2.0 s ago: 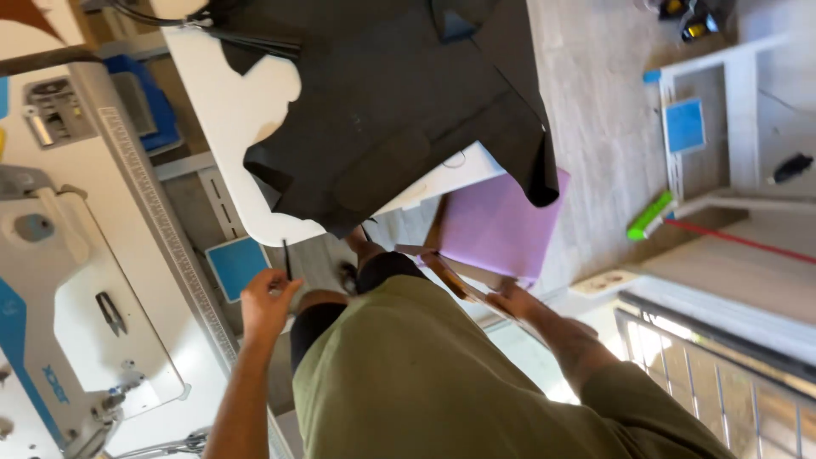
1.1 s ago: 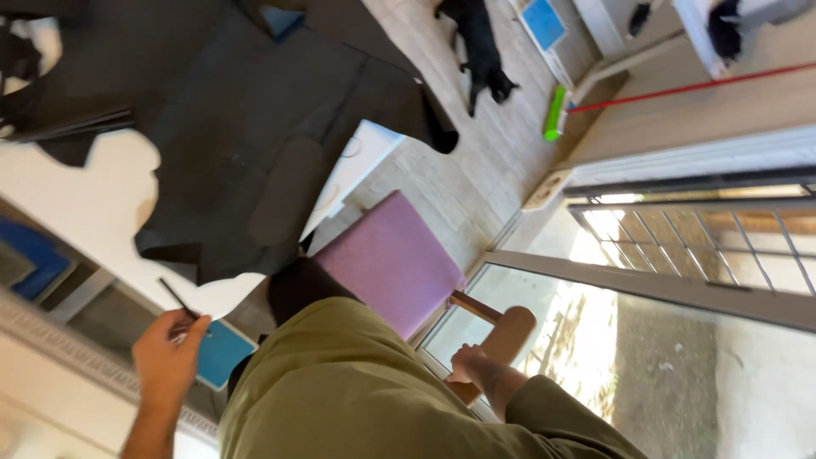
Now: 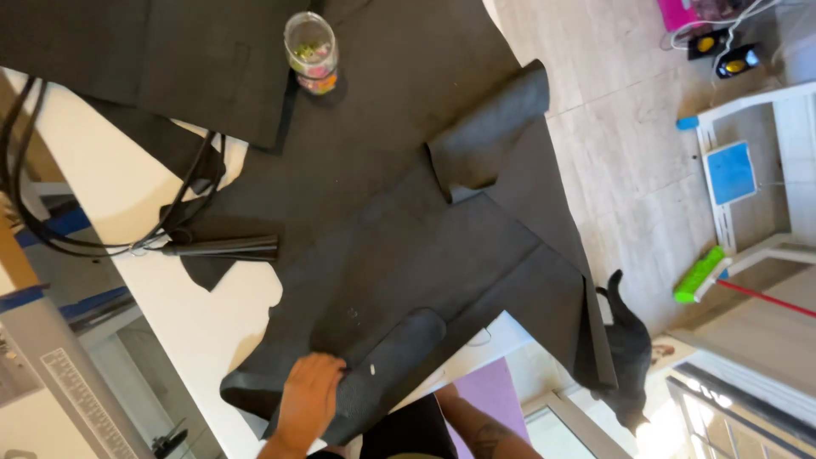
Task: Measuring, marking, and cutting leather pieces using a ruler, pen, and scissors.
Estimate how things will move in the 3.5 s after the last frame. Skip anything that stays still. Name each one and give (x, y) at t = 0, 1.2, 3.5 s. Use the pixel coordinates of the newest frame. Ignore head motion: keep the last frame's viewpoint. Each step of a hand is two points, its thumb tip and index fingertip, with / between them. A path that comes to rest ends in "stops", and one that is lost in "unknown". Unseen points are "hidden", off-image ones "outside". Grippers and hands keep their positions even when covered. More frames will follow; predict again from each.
wooden chair with purple seat: (490, 395) (523, 426) hidden
black pen with white tip: (354, 370) (369, 338) (373, 343)
left hand: (337, 368)/(341, 366) (343, 348)/(344, 342) (344, 340)/(350, 336)
right hand: (424, 303)/(430, 293) (437, 389)/(427, 376) outside

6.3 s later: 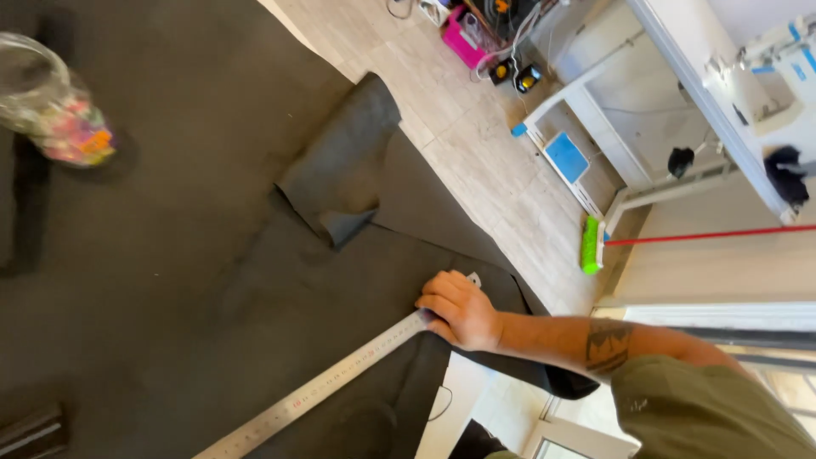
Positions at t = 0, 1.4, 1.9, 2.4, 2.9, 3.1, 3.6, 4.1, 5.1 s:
black pen with white tip: hidden outside outside outside outside outside (346, 367) (321, 404) outside
steel ruler: (325, 385) (396, 387) (328, 365) (286, 319) (261, 362) stops
large black leather hide: (229, 268) (229, 268) (242, 357) outside outside outside outside outside (190, 431)
left hand: (367, 444)/(367, 434) outside outside outside outside outside outside outside outside
right hand: (420, 331)/(419, 308) outside/(500, 458) (448, 400)/(443, 379) (396, 323)/(386, 318) outside outside (338, 376)/(356, 356) (322, 407)/(343, 395) outside

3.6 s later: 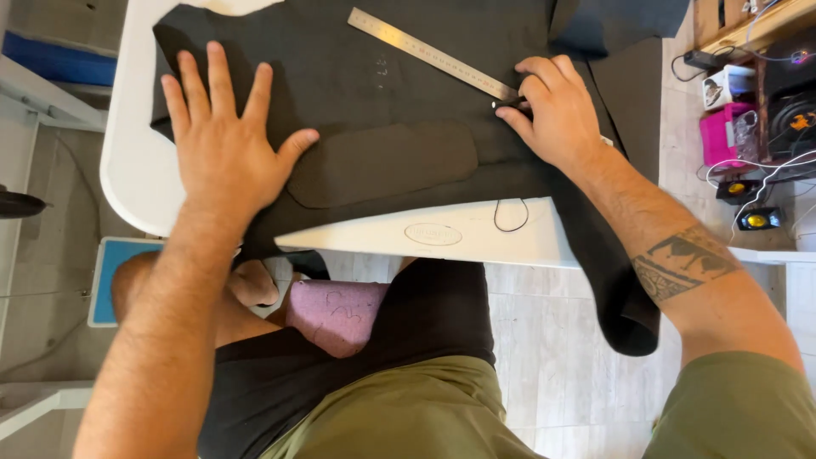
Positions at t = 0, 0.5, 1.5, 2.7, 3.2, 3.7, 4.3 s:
black pen with white tip: (510, 105) (479, 101) (427, 124) (388, 103) (385, 113) (398, 79) (391, 88)
large black leather hide: (427, 89) (391, 68) (376, 68) stops
oval black leather piece: (383, 163) (383, 163) (383, 163) (256, 133) stops
left hand: (315, 132)/(263, 63) (257, 79)/(223, 3) (141, 211)/(102, 193) (197, 220)/(197, 200) (272, 234)/(246, 198) (290, 237)/(255, 186) (291, 237)/(257, 181)
right hand: (497, 110)/(527, 100) (476, 105)/(497, 111) (412, 147)/(423, 109) (367, 116)/(360, 103) (359, 124)/(362, 121) (373, 86)/(377, 108) (370, 94)/(367, 106)

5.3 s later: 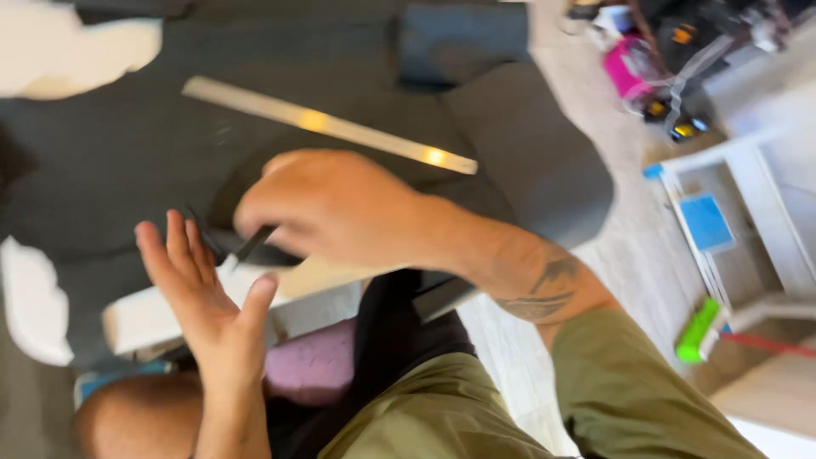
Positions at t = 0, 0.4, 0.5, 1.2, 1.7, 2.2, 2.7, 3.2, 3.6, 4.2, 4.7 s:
black pen with white tip: (255, 242) (312, 320) (315, 317) (359, 212) (375, 249) (363, 252) (359, 255) (376, 247) (365, 249) (367, 269) (374, 262)
oval black leather piece: (229, 204) (240, 243) (242, 251) (254, 295) (278, 300) (285, 293) (299, 312) (309, 302) (302, 297) (298, 311) (301, 313)
left hand: (266, 281)/(147, 234) (352, 305)/(335, 259) (356, 299)/(337, 259) (256, 305)/(246, 277) (210, 335)/(220, 287) (225, 331)/(226, 301) (264, 350)/(259, 333) (300, 317)/(248, 305) (297, 313)/(247, 305) (277, 311)/(264, 304) (269, 310)/(257, 300)
right hand: (269, 240)/(255, 236) (359, 302)/(350, 298) (356, 299)/(346, 296) (352, 233)/(349, 210) (350, 269)/(358, 274) (340, 270)/(342, 248) (330, 281)/(336, 275) (340, 275)/(350, 270) (331, 271)/(341, 269) (319, 286)/(329, 281) (319, 285)/(331, 276)

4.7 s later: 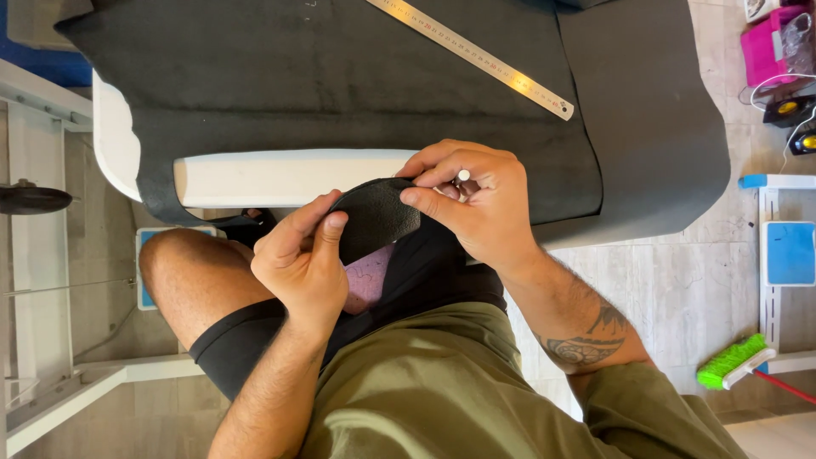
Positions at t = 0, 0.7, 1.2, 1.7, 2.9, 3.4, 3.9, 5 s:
black pen with white tip: (460, 184) (438, 197) (435, 195) (423, 198) (426, 193) (431, 198) (446, 210) (451, 214)
oval black leather piece: (374, 217) (357, 213) (352, 211) (343, 206) (351, 205) (353, 206) (355, 214) (360, 229)
left hand: (339, 207)/(328, 195) (308, 205)/(301, 197) (306, 204)/(298, 195) (301, 206)/(289, 194) (313, 215)/(297, 206) (310, 214)/(303, 208) (317, 225)/(310, 214) (317, 226)/(311, 218)
right hand: (398, 193)/(412, 187) (387, 204)/(394, 192) (385, 200)/(392, 192) (378, 197)/(379, 192) (382, 192)/(381, 198) (386, 191)/(395, 210) (392, 205)/(394, 211) (388, 212)/(395, 215)

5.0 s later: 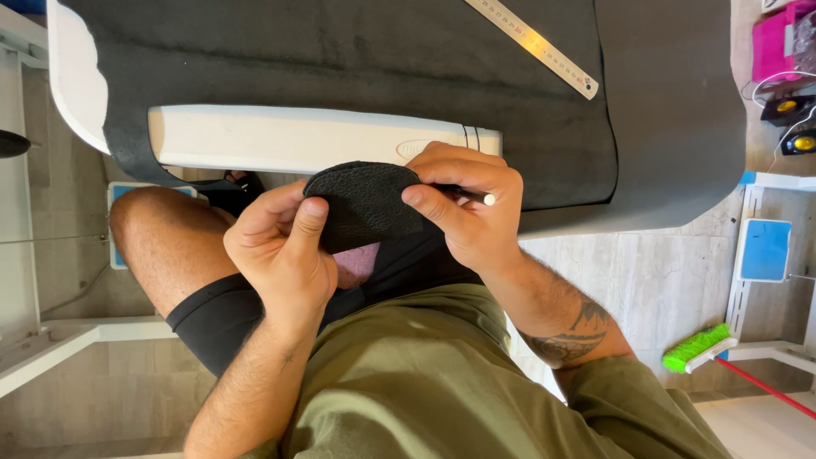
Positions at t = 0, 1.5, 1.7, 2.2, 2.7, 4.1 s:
black pen with white tip: (469, 195) (456, 183) (454, 185) (440, 191) (447, 194) (427, 223)
oval black leather piece: (365, 204) (359, 180) (356, 182) (348, 185) (354, 186) (345, 189)
left hand: (316, 197)/(309, 187) (317, 202)/(306, 182) (312, 202)/(302, 188) (306, 202)/(291, 190) (306, 201)/(304, 192) (283, 177)/(301, 171)
right hand: (400, 188)/(407, 192) (402, 178)/(403, 185) (401, 177)/(400, 185) (392, 175)/(391, 188) (395, 179)/(397, 194) (372, 206)/(403, 218)

